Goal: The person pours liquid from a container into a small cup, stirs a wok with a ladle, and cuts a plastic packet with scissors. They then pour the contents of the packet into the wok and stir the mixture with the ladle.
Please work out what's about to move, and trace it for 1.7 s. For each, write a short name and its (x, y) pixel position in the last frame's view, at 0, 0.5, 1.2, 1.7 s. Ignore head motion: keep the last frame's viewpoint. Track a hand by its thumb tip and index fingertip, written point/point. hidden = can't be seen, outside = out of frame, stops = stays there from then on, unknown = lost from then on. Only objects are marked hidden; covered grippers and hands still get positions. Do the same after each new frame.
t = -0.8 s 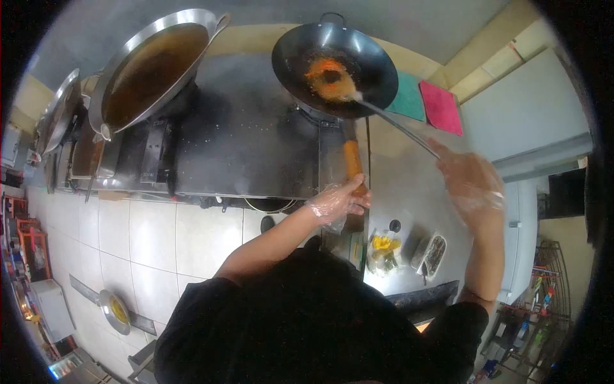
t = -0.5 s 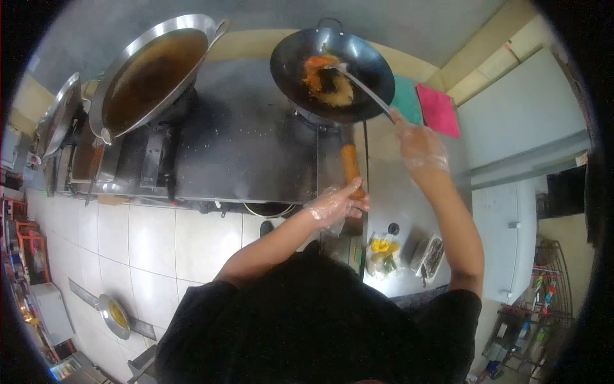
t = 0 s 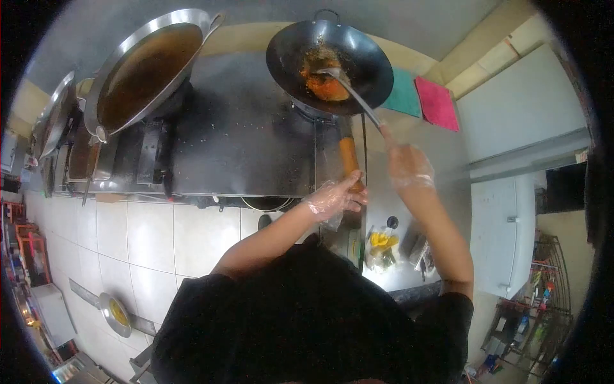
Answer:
long-handled metal ladle: (359, 100) (390, 123) (357, 95) (365, 117)
left hand: (357, 171)/(363, 177) (342, 176)/(352, 187) (318, 204)/(331, 210) (271, 245)/(282, 249)
right hand: (401, 155)/(390, 125) (442, 164)/(431, 138) (400, 144)/(391, 122) (403, 139)/(408, 120)

